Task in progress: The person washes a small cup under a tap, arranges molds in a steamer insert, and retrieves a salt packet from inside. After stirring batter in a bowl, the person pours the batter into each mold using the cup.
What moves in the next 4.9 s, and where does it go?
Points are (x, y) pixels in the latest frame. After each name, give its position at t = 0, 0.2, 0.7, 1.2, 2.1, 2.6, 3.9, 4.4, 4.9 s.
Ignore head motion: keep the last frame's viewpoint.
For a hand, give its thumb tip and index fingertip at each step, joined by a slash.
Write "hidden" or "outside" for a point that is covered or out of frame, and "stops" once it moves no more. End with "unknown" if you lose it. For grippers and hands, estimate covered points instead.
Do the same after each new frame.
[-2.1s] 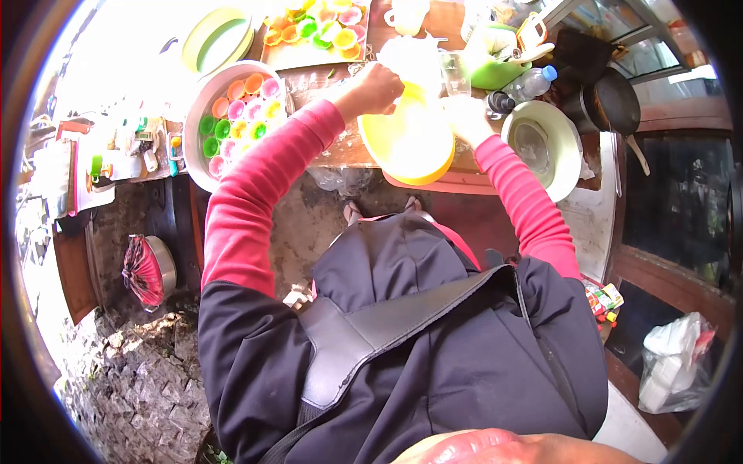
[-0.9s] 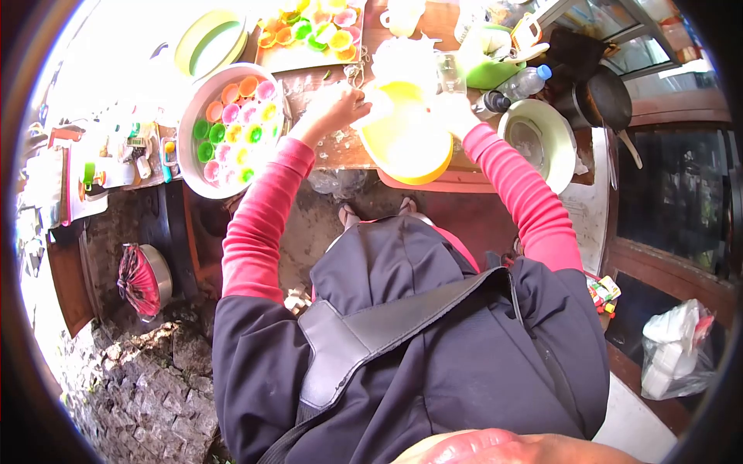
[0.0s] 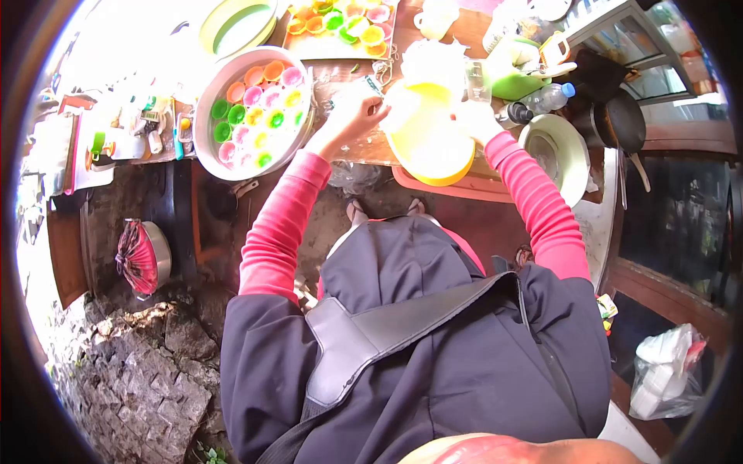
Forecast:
small translucent plastic cup: (401, 110) (401, 108) (406, 106) (409, 104) (406, 105) (415, 97) (412, 97) (408, 99) (404, 101)
metal wire whisk: (435, 130) (445, 123) (453, 125) (456, 121) (444, 108) (454, 134) (437, 121) (451, 120) (454, 131)
left hand: (388, 109)/(377, 109) (388, 108)/(378, 106) (393, 107)/(383, 106) (397, 107)/(387, 106) (399, 106)/(383, 112) (407, 100)/(394, 105) (402, 100)/(389, 101) (401, 102)/(388, 101) (393, 104)/(379, 103)
right hand: (458, 113)/(464, 114) (460, 112)/(464, 113) (473, 114)/(476, 114) (475, 110)/(480, 111) (467, 100)/(469, 97) (469, 111)/(471, 110) (461, 119)/(464, 116) (466, 110)/(470, 110) (469, 117)/(471, 120)

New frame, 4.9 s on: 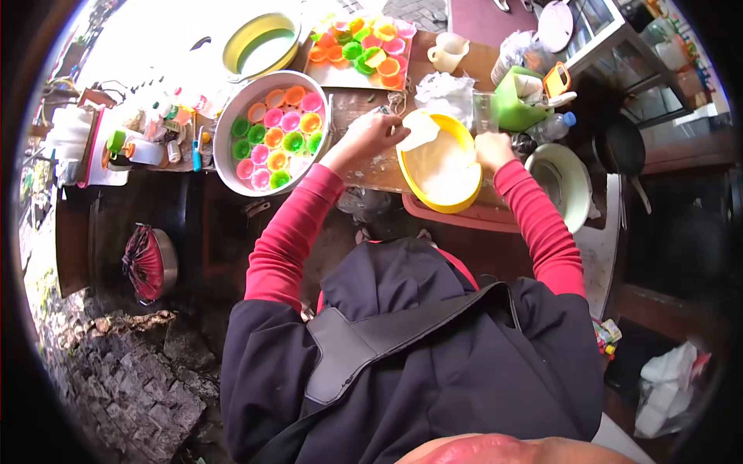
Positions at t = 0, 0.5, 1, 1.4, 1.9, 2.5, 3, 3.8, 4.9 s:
small translucent plastic cup: (418, 130) (422, 134) (426, 135) (431, 137) (455, 150) (443, 176) (444, 159) (452, 146) (451, 150)
metal wire whisk: (463, 160) (450, 159) (463, 183) (534, 192) (545, 183) (551, 197) stops
round metal steamer insert with colorful molds: (272, 133) (272, 133) (272, 133) (272, 133) (272, 133) (272, 133) (272, 133) (273, 135) (294, 141)
left hand: (409, 132)/(396, 131) (408, 137)/(398, 135) (413, 138)/(404, 143) (419, 145)/(414, 148) (460, 172)/(458, 170) (420, 198)/(428, 179) (266, 219)/(270, 215) (234, 188)/(233, 188) (251, 189)/(249, 183)
right hand: (477, 146)/(480, 150) (467, 149)/(474, 152) (503, 193)/(506, 196) (562, 214)/(561, 215) (543, 190)/(546, 182) (458, 156)/(461, 156) (426, 165)/(423, 160) (457, 156)/(455, 158) (458, 159)/(456, 161)

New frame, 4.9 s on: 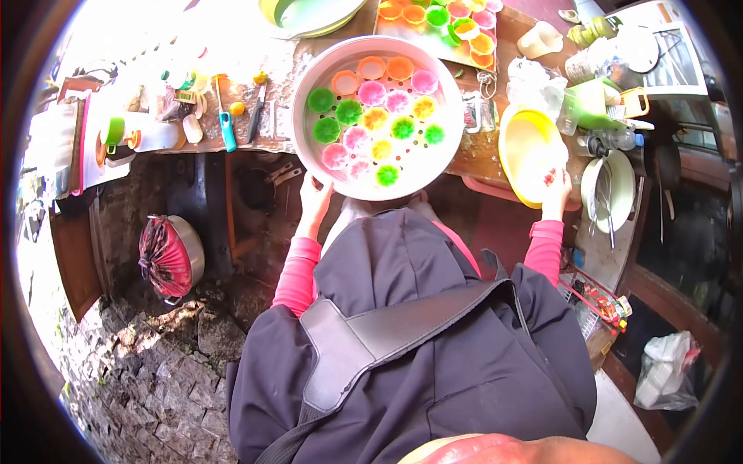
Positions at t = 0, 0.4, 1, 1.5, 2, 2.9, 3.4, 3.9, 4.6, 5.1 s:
small translucent plastic cup: (554, 155) (549, 155) (557, 138) (443, 91) (398, 94) (393, 93) (393, 93) (380, 91) (333, 95) (337, 96)
left hand: (330, 177)/(324, 169) (342, 177)/(336, 166) (325, 169)/(324, 168) (313, 154)/(313, 155) stops
right hand: (561, 166)/(556, 166) (555, 164)/(551, 164) (566, 154)/(562, 154) (463, 94)/(461, 95) (409, 95)/(415, 94) (397, 93)/(409, 95) (399, 95)/(411, 95) (389, 94)/(402, 92) (329, 98)/(345, 96) (333, 99)/(348, 95)

